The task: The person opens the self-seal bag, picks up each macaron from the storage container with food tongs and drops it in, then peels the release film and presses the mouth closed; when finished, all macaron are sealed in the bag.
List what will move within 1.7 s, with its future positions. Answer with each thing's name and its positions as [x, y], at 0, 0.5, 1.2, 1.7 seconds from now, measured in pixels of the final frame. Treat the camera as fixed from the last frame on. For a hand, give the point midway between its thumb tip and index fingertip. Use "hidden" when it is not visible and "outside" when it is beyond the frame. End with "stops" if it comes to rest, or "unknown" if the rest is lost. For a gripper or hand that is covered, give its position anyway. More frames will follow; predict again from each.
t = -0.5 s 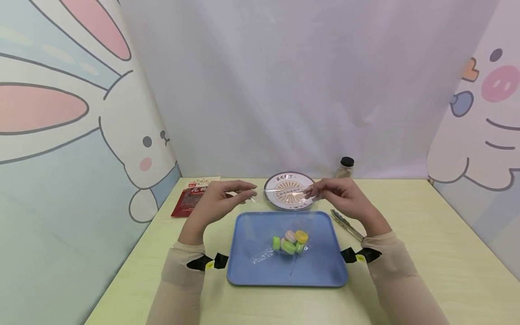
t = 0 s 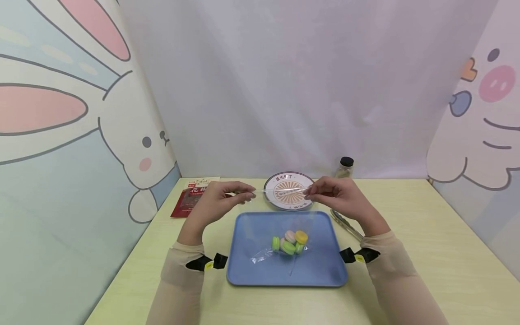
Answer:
left hand: [252, 197] [257, 199] [265, 210] [256, 207]
right hand: [314, 200] [309, 196] [301, 209] [315, 202]

